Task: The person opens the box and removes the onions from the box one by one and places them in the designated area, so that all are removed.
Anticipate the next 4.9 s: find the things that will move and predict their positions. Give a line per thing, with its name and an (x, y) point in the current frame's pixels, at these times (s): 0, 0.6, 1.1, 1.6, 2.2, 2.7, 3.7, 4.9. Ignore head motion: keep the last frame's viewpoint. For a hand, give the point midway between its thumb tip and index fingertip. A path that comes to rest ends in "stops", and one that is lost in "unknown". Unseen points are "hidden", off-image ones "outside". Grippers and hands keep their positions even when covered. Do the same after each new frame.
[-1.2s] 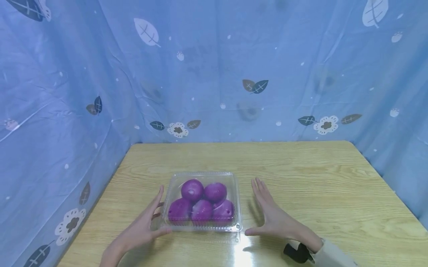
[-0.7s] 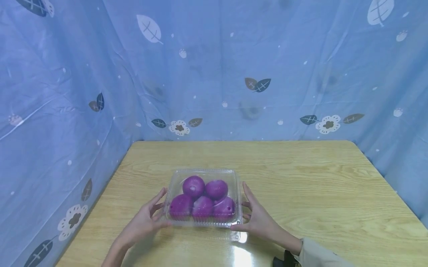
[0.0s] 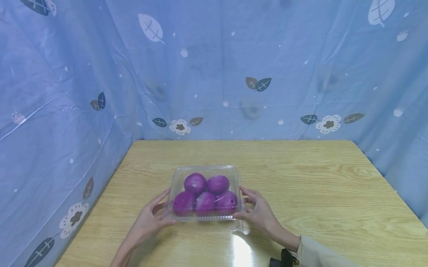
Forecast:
clear plastic clamshell box: (206, 194) (206, 190) (206, 190) (205, 184) (204, 187) (204, 193) stops
purple onion: (218, 185) (220, 182) (210, 185) (210, 185) (210, 185) (210, 185) (210, 185) (213, 194)
purple onion: (226, 202) (226, 199) (222, 211) stops
purple onion with a pale patch: (205, 203) (206, 199) (201, 213) stops
left hand: (173, 206) (173, 202) (170, 207) (174, 207) (170, 218) (168, 222) stops
right hand: (238, 204) (238, 199) (236, 199) (240, 159) (231, 136) (229, 147) (225, 166) (216, 198)

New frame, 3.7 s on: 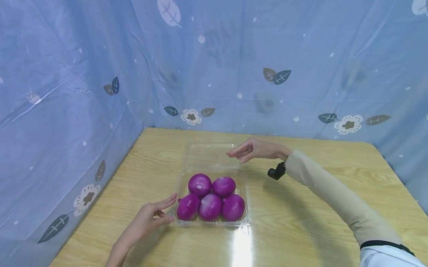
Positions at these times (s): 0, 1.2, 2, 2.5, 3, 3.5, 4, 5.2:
purple onion: (223, 186) (226, 185) (227, 182) (240, 174) (266, 177) (282, 183) (284, 183) (268, 146)
right hand: (235, 160) (224, 191) (225, 187) (235, 171) (262, 173) (277, 182) (281, 186) (266, 146)

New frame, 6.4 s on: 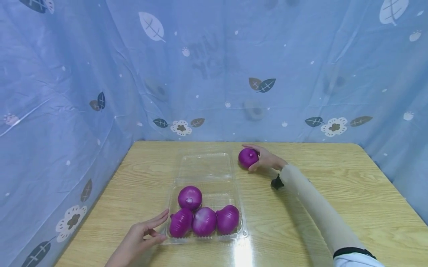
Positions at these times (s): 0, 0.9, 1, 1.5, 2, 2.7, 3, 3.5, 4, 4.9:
right hand: (248, 158) (250, 158) (250, 159) (250, 158) (254, 157) (268, 160) (264, 174) (249, 205) (226, 207) (226, 217)

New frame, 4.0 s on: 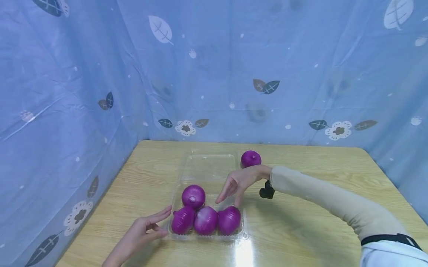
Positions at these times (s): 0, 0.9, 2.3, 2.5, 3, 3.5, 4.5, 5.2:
purple onion: (229, 220) (228, 219) (228, 199) (232, 200) (243, 201) (254, 198) (279, 162) (275, 155)
right hand: (228, 207) (229, 216) (226, 205) (229, 206) (242, 204) (254, 201) (279, 164) (274, 155)

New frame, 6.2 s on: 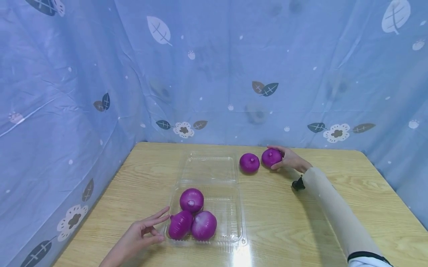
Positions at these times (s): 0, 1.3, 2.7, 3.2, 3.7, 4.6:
right hand: (272, 158) (279, 155) (285, 186) (254, 213) (224, 212) (196, 210)

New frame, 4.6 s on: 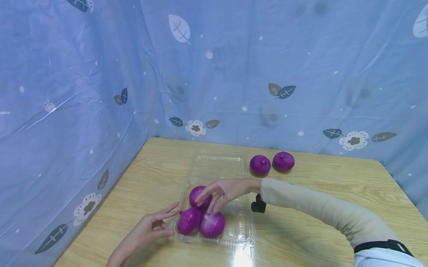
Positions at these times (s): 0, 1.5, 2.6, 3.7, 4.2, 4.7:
purple onion with a pale patch: (213, 224) (233, 224) (238, 211) (308, 191) (323, 170) (322, 160)
right hand: (206, 208) (226, 220) (235, 221) (308, 190) (323, 169) (321, 159)

